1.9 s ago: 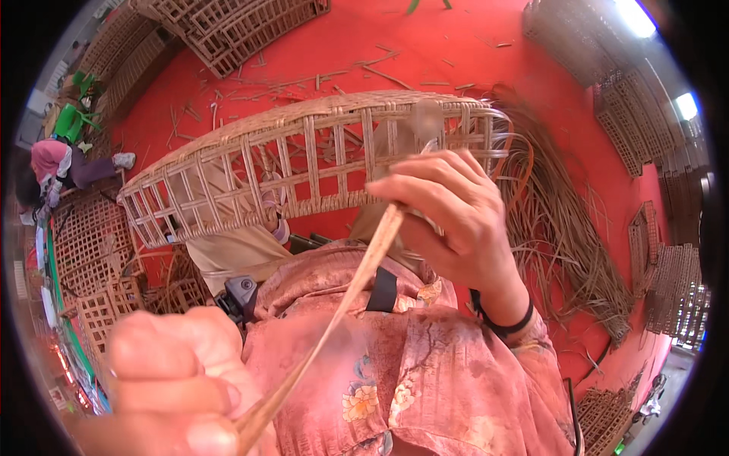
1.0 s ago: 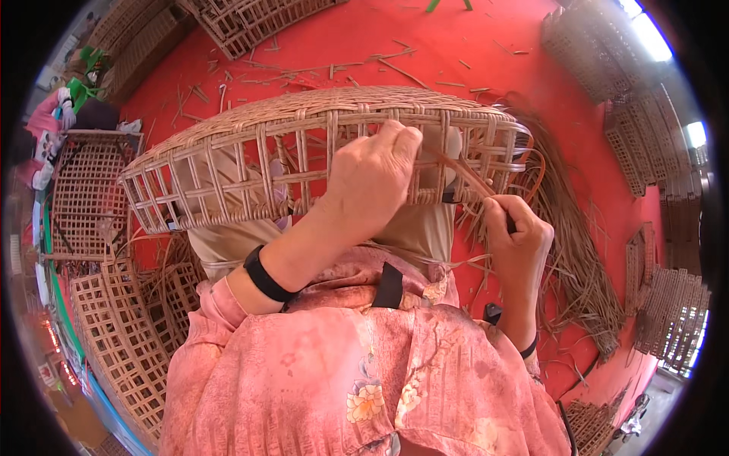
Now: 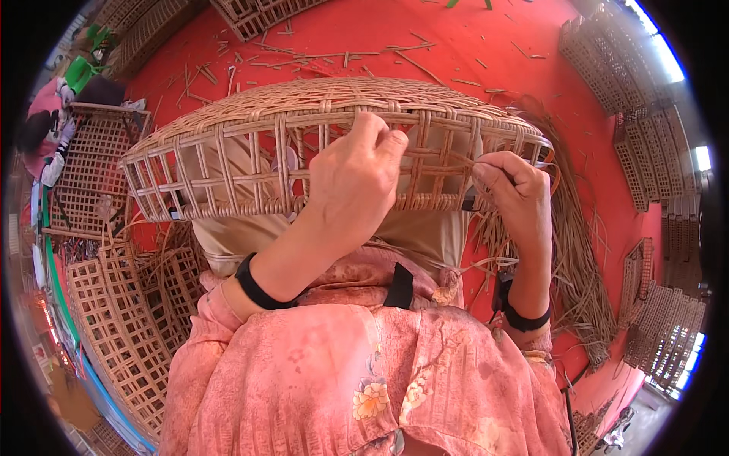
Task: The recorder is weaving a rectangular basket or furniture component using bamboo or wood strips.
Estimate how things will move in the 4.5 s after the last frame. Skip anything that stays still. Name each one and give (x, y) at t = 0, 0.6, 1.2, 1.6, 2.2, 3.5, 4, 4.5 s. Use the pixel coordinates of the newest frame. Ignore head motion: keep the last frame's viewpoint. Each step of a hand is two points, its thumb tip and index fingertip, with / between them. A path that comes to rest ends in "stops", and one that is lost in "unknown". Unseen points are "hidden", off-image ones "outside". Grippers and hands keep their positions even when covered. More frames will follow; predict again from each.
woven lattice basket: (325, 142) (318, 148) (318, 148) (313, 146) (302, 143) (302, 143) (266, 147) (267, 145)
long brown weaving strip: (439, 157) (342, 143) (281, 192) (388, 179) (346, 160) (89, 243) (254, 184) (265, 186)
left hand: (386, 154)/(401, 142) (284, 161)/(293, 141) (195, 174)/(194, 154) (342, 153)/(352, 144) (295, 157)/(292, 138) (59, 282)/(55, 296) (222, 167)/(227, 154) (238, 166)/(237, 156)
right hand: (481, 165)/(480, 165) (459, 160)/(472, 148) (347, 236)/(346, 219) (420, 204)/(420, 209) (384, 169)/(385, 170) (152, 224)/(145, 193) (281, 227)/(288, 224) (289, 208)/(292, 203)

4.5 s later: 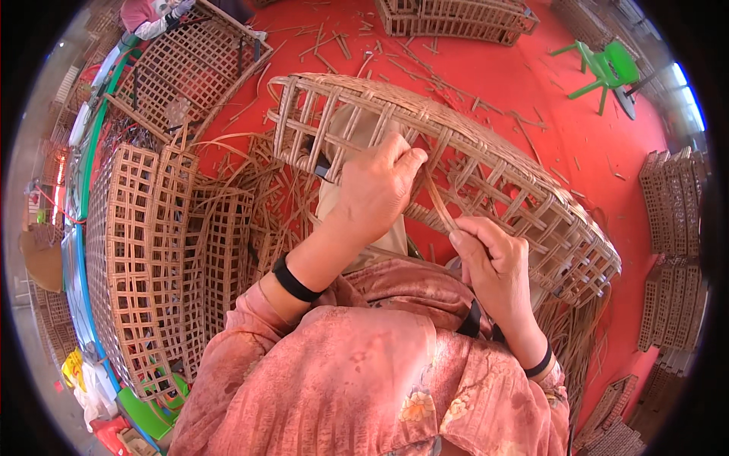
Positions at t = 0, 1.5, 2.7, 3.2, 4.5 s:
woven lattice basket: (453, 165) (429, 151) (412, 159) (454, 152) (455, 168)
long brown weaving strip: (436, 199) (418, 152) (209, 121) (393, 159) (275, 86)
long brown weaving strip: hidden hidden (313, 230) (313, 230) (347, 229)
left hand: (410, 163)/(419, 155) (356, 133)/(359, 111) (131, 111)/(127, 108) (328, 118)/(336, 112) (203, 85)/(193, 78)
right hand: (456, 232)/(456, 228) (441, 170)/(444, 172) (225, 162)/(230, 144) (383, 182)/(383, 184) (391, 249)/(393, 237)

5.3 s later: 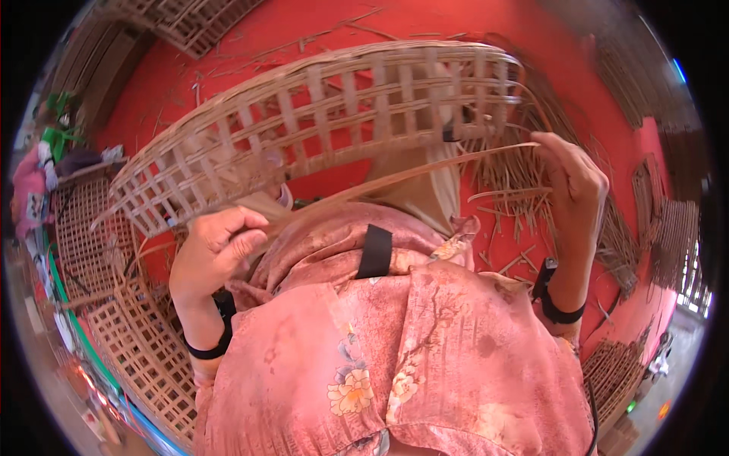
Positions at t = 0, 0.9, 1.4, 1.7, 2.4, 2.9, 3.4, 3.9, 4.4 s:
long brown weaving strip: (393, 179) (345, 163) (448, 201) (515, 139) (519, 121) (516, 123) (515, 115) (510, 119) (513, 123)
left hand: (261, 237)/(266, 231) (447, 207)/(458, 193) (418, 198)/(412, 190) (441, 160)/(435, 157) (483, 149)/(488, 136) (486, 152)/(493, 137) (488, 127)/(494, 116) (488, 120)/(492, 105) (487, 123)/(496, 111)
right hand: (547, 152)/(544, 140) (456, 203)/(440, 179) (464, 208)/(456, 202) (529, 159)/(524, 160) (524, 140)/(523, 137) (519, 140)/(518, 135) (513, 118)/(511, 115) (501, 121)/(500, 122) (513, 127)/(510, 131)

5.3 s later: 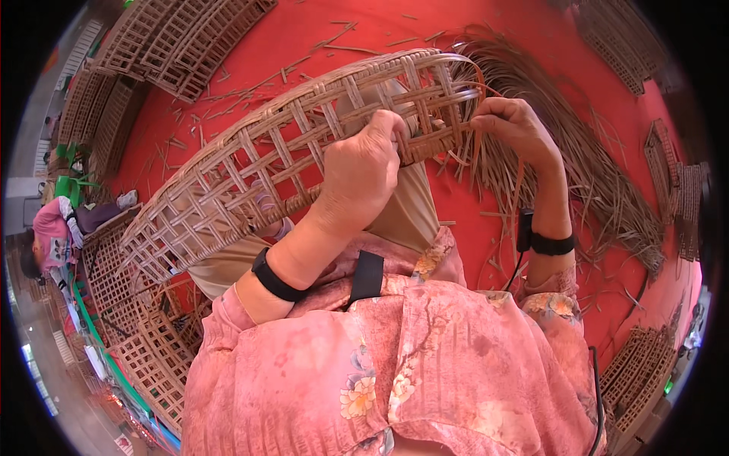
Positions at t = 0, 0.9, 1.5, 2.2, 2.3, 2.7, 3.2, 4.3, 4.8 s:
woven lattice basket: (290, 148) (278, 158) (268, 160) (261, 169) (260, 171) (258, 172) (242, 186) (229, 193) (219, 197)
long brown weaving strip: (439, 135) (422, 138) (396, 147) (392, 148) (392, 148) (387, 149) (369, 156) (324, 210) (318, 205)
left hand: (391, 146)/(397, 127) (344, 172)/(351, 160) (317, 186)/(318, 173) (320, 185)/(318, 176) (323, 185)/(319, 177) (310, 193)/(310, 180) (289, 201)/(284, 190) (281, 203)/(284, 193) (273, 212)/(263, 198)
right hand: (474, 121)/(475, 126) (475, 122)/(478, 128) (481, 122)/(482, 123) (487, 121)/(486, 123) (485, 121)/(484, 122) (482, 121)/(481, 107) (475, 116)/(477, 103) (362, 230)/(363, 230) (364, 205)/(369, 208)

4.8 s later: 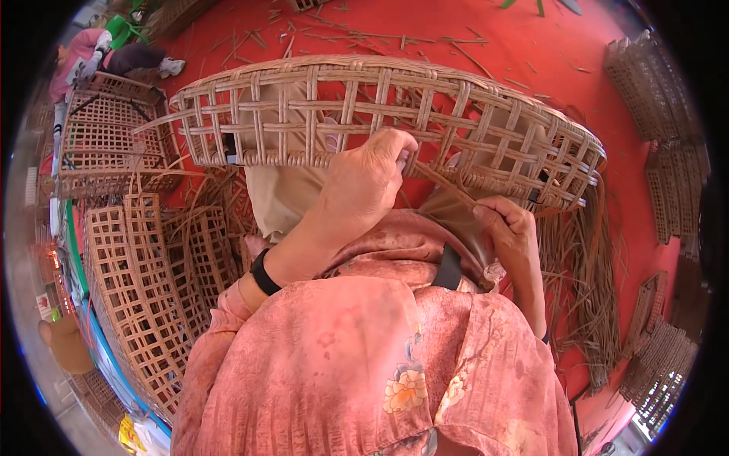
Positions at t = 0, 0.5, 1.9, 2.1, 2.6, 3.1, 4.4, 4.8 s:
woven lattice basket: (387, 114) (381, 116) (338, 120) (338, 120) (341, 114) (326, 110) (304, 108) (303, 108)
long brown weaving strip: (447, 185) (408, 162) (187, 228) (228, 241) (386, 180) (373, 170) (294, 141) (295, 141)
left hand: (403, 163)/(410, 145) (352, 156)/(357, 147) (95, 263)/(91, 261) (147, 206)/(145, 196) (311, 150)/(318, 139) (288, 151)/(287, 138) (230, 144)/(226, 138) (235, 140)/(237, 129)
right hand: (479, 209)/(475, 213) (447, 182)/(451, 178) (234, 221)/(227, 197) (311, 275)/(299, 254) (434, 217)/(425, 214) (417, 190)/(414, 194) (346, 149)/(355, 147) (342, 151)/(345, 147)

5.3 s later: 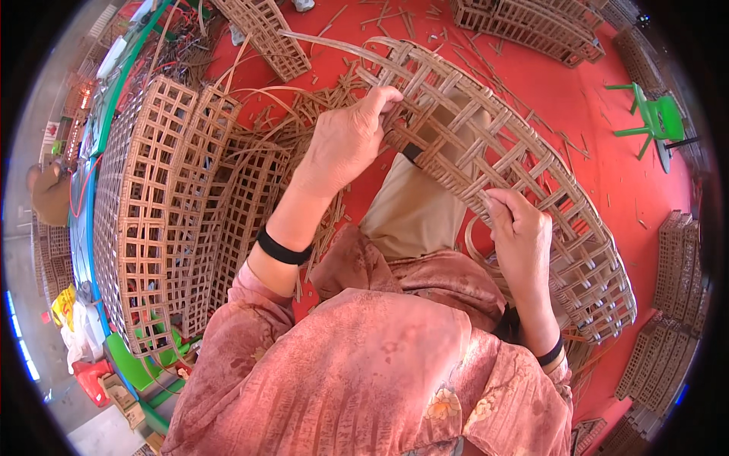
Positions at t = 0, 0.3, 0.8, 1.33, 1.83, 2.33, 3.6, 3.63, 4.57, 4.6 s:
woven lattice basket: (513, 169) (512, 166) (505, 164) (507, 174) (544, 152) (536, 131) (543, 120) (544, 123) (544, 127) (543, 128)
long brown weaving strip: (501, 150) (501, 150) (501, 150) (501, 150) (501, 150) (552, 96) (565, 85) (567, 88) (577, 125) (576, 126)
long brown weaving strip: (444, 162) (444, 160) (335, 111) (343, 106) (367, 121) (396, 104) (444, 91) (440, 92) (436, 72) (433, 73)
left hand: (374, 115)/(390, 96) (371, 120)/(382, 103) (244, 82)/(242, 74) (256, 94)/(252, 84) (287, 115)/(290, 111) (393, 44)/(390, 31) (417, 58)/(422, 49) (413, 57)/(421, 46) (412, 44)/(408, 72) (408, 46)/(406, 74)
right hand: (491, 202)/(491, 199) (496, 214)/(497, 196) (490, 234)/(487, 214) (506, 262)/(500, 236) (605, 249)/(597, 227) (623, 239)/(613, 210) (630, 227)/(623, 203) (630, 227)/(624, 202) (628, 234)/(619, 207) (628, 234)/(619, 208)

